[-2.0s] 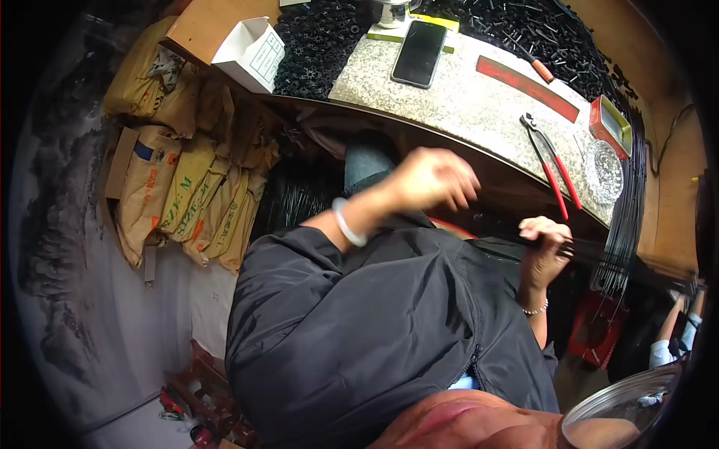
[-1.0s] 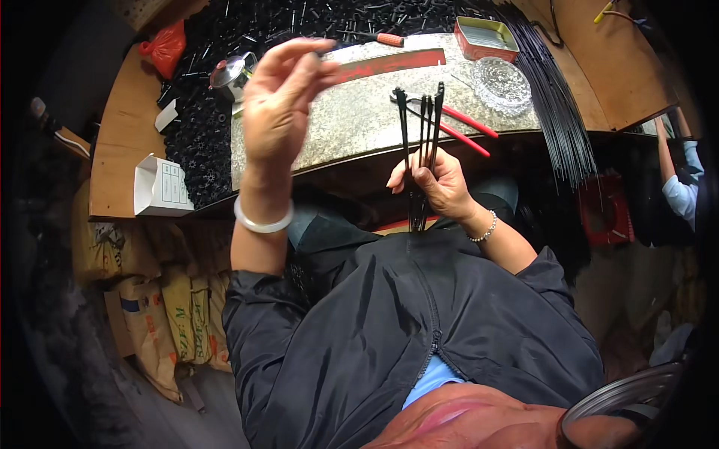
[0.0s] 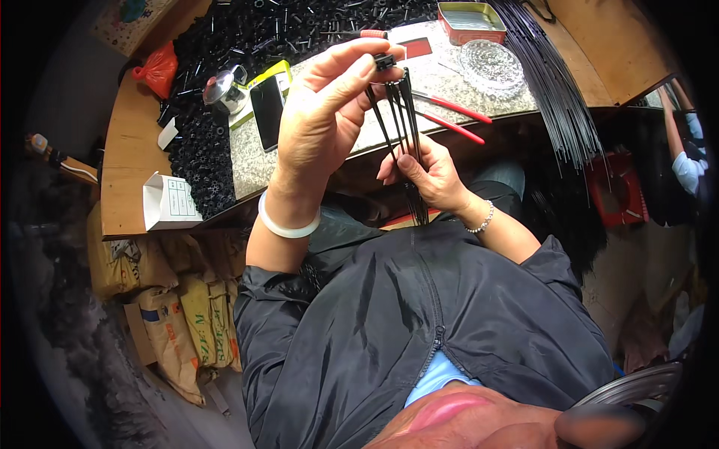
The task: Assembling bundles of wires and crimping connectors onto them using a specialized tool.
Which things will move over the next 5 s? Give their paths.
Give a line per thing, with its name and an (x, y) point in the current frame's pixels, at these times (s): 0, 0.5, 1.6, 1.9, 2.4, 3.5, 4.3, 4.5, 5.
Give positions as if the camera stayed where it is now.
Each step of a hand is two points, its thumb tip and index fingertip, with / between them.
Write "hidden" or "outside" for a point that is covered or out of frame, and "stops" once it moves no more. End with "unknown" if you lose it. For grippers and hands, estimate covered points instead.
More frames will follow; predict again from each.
bundle of black wire ribs: (404, 148) (409, 150) (413, 168) (419, 175) (423, 152) (404, 135) (378, 176) (356, 154) (353, 154)
black round plastic connector: (383, 62) (392, 64) (411, 110) (416, 120) (404, 95) (376, 87) (368, 138) (322, 128) (334, 124)
red-handled pincers: (443, 113) (443, 113) (443, 113) (443, 113) (443, 113) (443, 113) (443, 113) (443, 113) (432, 95)
left hand: (370, 64)/(382, 40) (368, 65)/(388, 47) (398, 128)/(401, 104) (408, 145)/(392, 55) (405, 114)/(408, 74) (407, 100)/(391, 31) (390, 115)/(404, 103) (356, 101)/(375, 88) (364, 103)/(384, 96)
right hand: (399, 159)/(394, 160) (404, 161)/(399, 162) (427, 138)/(393, 135) (427, 148)/(395, 149) (412, 135)/(420, 134) (392, 140)/(395, 138) (380, 167)/(403, 117) (415, 150)/(424, 145) (457, 125)/(462, 119)

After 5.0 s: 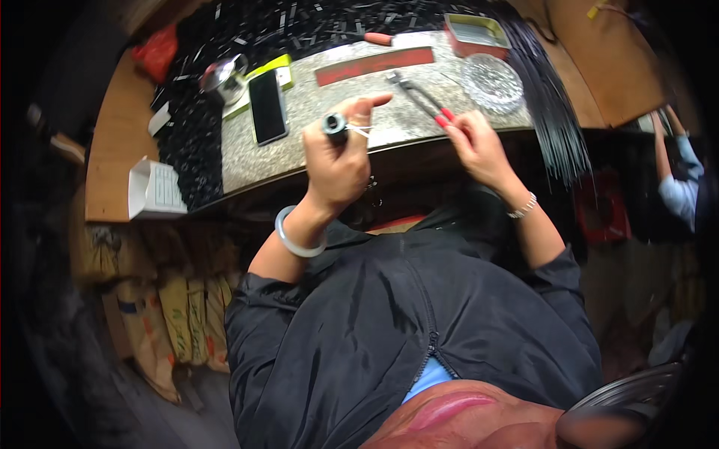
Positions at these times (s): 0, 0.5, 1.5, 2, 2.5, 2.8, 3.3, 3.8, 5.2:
bundle of black wire ribs: (351, 155) (359, 148) (371, 172) (374, 167) (359, 167) (354, 166) (358, 168) (395, 172) (396, 177)
black round plastic connector: (334, 123) (341, 113) (365, 137) (367, 134) (347, 134) (342, 136) (348, 138) (396, 142) (386, 147)
red-handled pincers: (427, 103) (446, 132) (438, 171) (431, 164) (445, 134) (485, 74) (483, 71) (533, 150) (424, 231)
left hand: (366, 105)/(386, 100) (366, 93)/(379, 80) (394, 120)/(402, 101) (397, 115)/(405, 96) (382, 112)/(386, 96) (377, 115)/(388, 98) (383, 116)/(396, 105) (439, 136)/(444, 139) (425, 136)/(430, 113)
right hand: (449, 133)/(454, 128) (485, 163)/(485, 139) (477, 212)/(464, 170) (460, 200)/(437, 157) (454, 156)/(467, 160) (502, 88)/(508, 82) (505, 84)/(503, 79) (460, 131)/(463, 129) (400, 155)/(413, 144)

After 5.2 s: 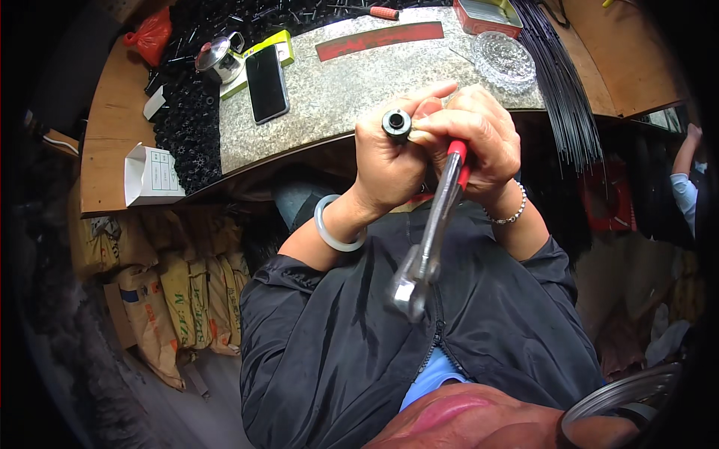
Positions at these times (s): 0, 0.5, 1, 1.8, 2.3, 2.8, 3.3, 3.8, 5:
bundle of black wire ribs: (404, 155) (379, 127) (383, 134) (365, 117) (413, 110) (181, 233) (276, 266) hidden hidden
black round plastic connector: (397, 122) (351, 95) (366, 96) (347, 72) (409, 44) hidden hidden hidden hidden
red-handled pincers: (438, 219) (462, 118) (473, 132) (458, 104) (457, 79) (472, 85) stops
left hand: (440, 112)/(445, 88) (392, 72)/(408, 58) (404, 75)/(419, 64) (389, 56)/(408, 49) (426, 170)/(419, 160) (202, 232)/(198, 224) (300, 301)/(278, 304) (334, 216)/(332, 217) (351, 200)/(348, 202)
right hand: (413, 132)/(428, 120) (477, 163)/(448, 130) (502, 160)/(508, 175) (494, 132)/(488, 108) (467, 109)/(469, 84) (455, 137)/(451, 129) (432, 139)/(430, 132) (564, 91)/(572, 89) (630, 82)/(636, 92)

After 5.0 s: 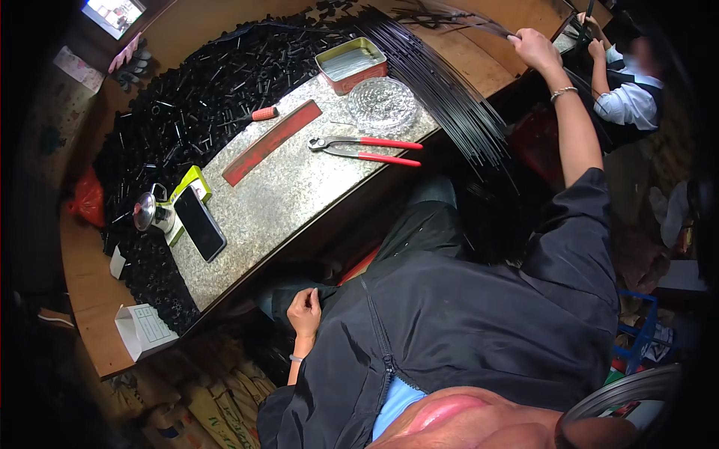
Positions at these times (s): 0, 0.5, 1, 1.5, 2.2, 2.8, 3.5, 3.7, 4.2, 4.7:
bundle of black wire ribs: (477, 22) outside (265, 73) (251, 137) (258, 151) (280, 182) (302, 204) (306, 203) (308, 206) (311, 209)
left hand: (315, 289)/(313, 291) (330, 232)/(323, 221) (353, 107)/(256, 66) (246, 130)/(226, 95) (284, 157)/(288, 142) (267, 185)/(249, 133) (325, 222)/(346, 198) (323, 218)/(349, 196) unknown
right hand: (509, 39)/(519, 44) (517, 8)/(528, 10) (373, 93)/(374, 77) (388, 190)/(366, 184) (389, 200)/(381, 223) (348, 215)/(345, 218) (360, 112)/(360, 105) (348, 67)/(349, 58) (350, 69)/(355, 65) (287, 102)/(288, 98)

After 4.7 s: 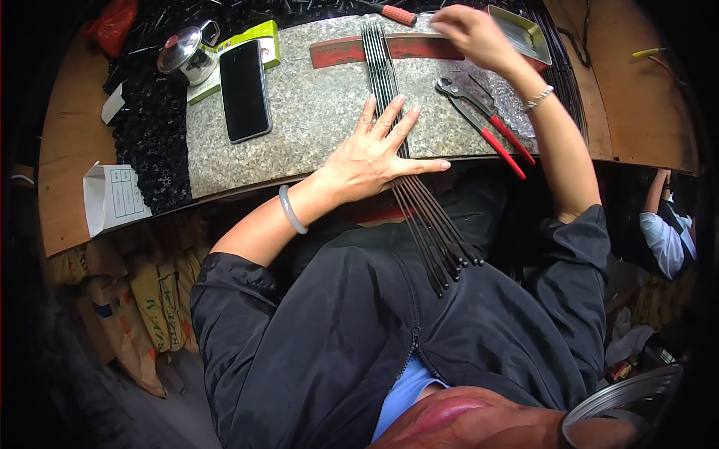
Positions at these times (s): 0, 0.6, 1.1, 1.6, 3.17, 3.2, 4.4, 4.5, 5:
right hand: (439, 22)/(439, 19) (406, 25)/(412, 27) (398, 29)/(399, 24) (396, 29)/(401, 29) (394, 24)/(390, 20) (394, 25)/(388, 19) (502, 31)/(506, 29) (507, 15)/(510, 14) (397, 21)/(404, 21)

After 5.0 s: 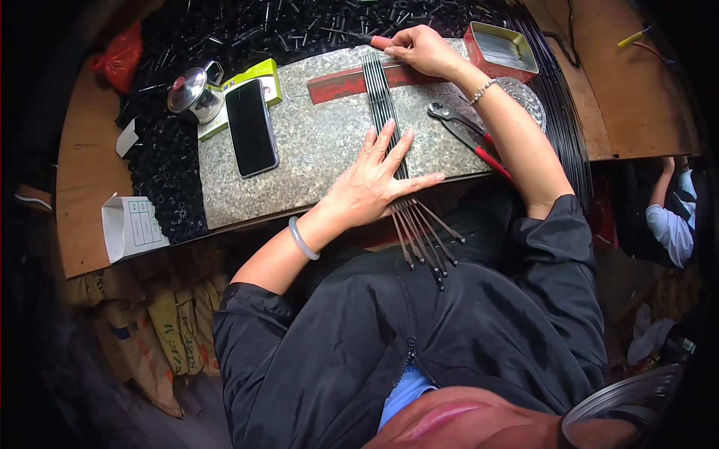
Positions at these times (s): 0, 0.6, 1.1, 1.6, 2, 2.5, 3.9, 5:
bundle of black wire ribs: hidden hidden (394, 162) (395, 164) (394, 164) (394, 165) (431, 188) (412, 210)
thin silver wire: (380, 56) (375, 58) (376, 59) (378, 59) (377, 60) (375, 63) (478, 182) (484, 234)
right hand: (386, 50)/(392, 49) (378, 52)/(383, 51) (382, 53)/(386, 52) (385, 53)/(389, 50) (385, 52)/(389, 49) (380, 49)/(372, 45) (510, 202)/(511, 191) (512, 247)/(516, 246)

